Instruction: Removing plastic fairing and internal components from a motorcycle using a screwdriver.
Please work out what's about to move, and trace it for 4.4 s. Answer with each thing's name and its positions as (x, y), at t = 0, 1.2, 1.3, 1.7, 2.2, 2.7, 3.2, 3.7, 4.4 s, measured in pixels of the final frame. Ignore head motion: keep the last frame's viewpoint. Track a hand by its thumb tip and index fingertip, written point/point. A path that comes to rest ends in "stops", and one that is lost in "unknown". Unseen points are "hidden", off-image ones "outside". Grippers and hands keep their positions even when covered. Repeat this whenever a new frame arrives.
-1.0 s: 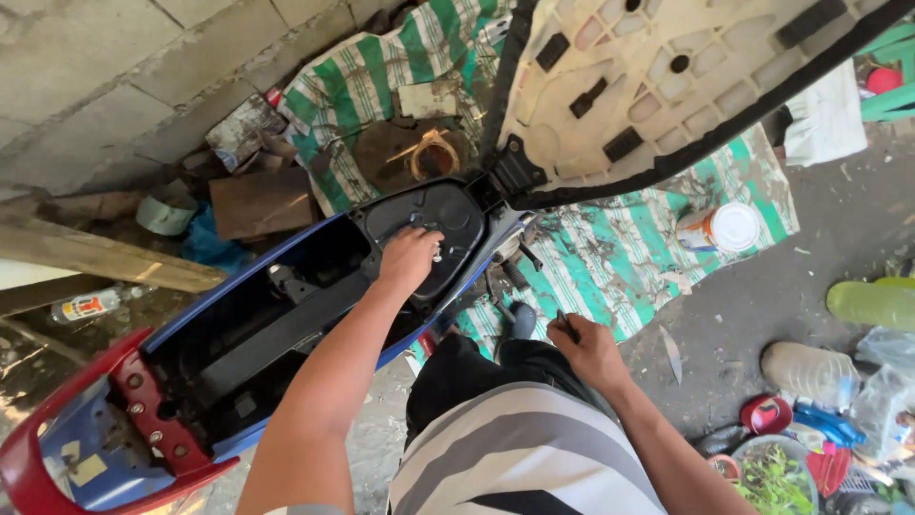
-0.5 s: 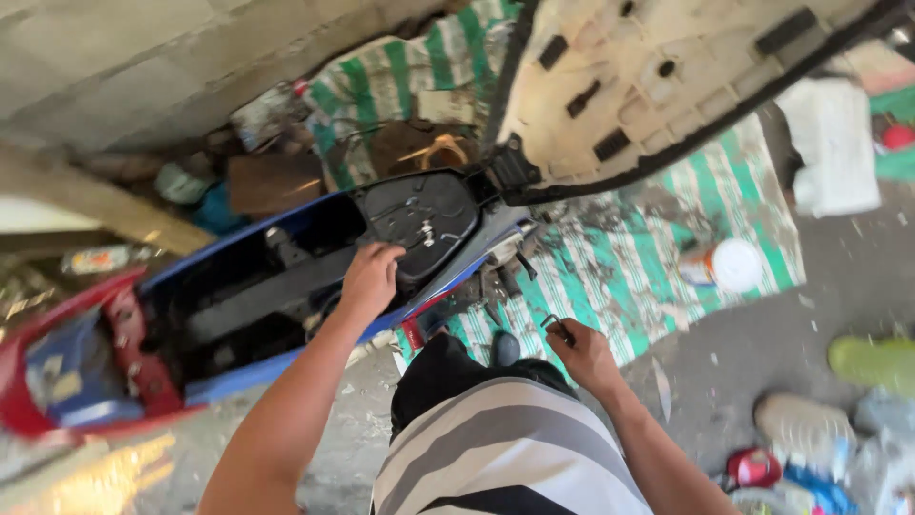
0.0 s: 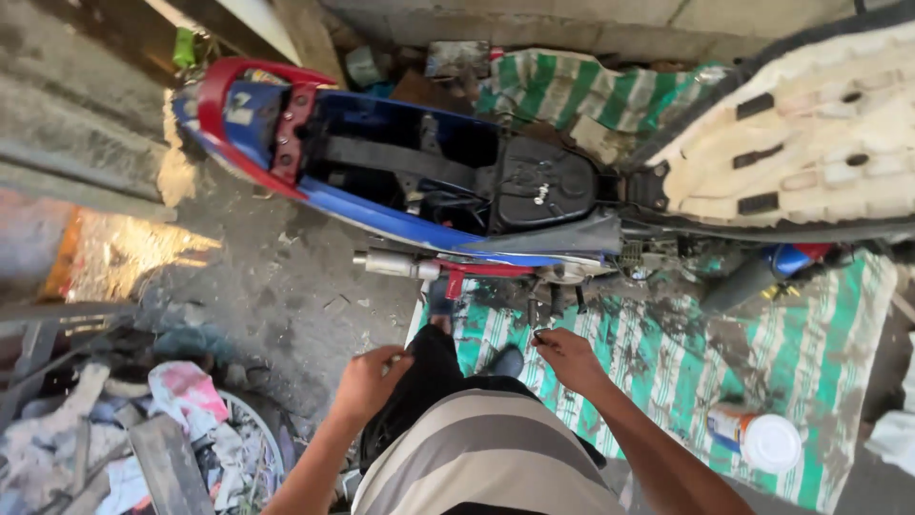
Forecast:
black screwdriver tool: (542, 339) (399, 327) (409, 309) (470, 241) (512, 222) (465, 275) (478, 292) (425, 321) (418, 345)
left hand: (410, 358)/(405, 352) (330, 348)/(339, 341) (324, 333)/(333, 328) (383, 288)/(388, 284) (444, 262)/(437, 223) (432, 262)/(429, 223) (436, 291)/(438, 282) (384, 304)/(392, 300) (420, 330)/(430, 335)
right hand: (536, 347)/(534, 340) (397, 327)/(391, 322) (412, 311)/(408, 306) (469, 240)/(468, 240) (519, 214)/(512, 215) (459, 272)/(460, 276) (466, 272)/(458, 264) (423, 310)/(415, 298) (420, 316)/(428, 339)

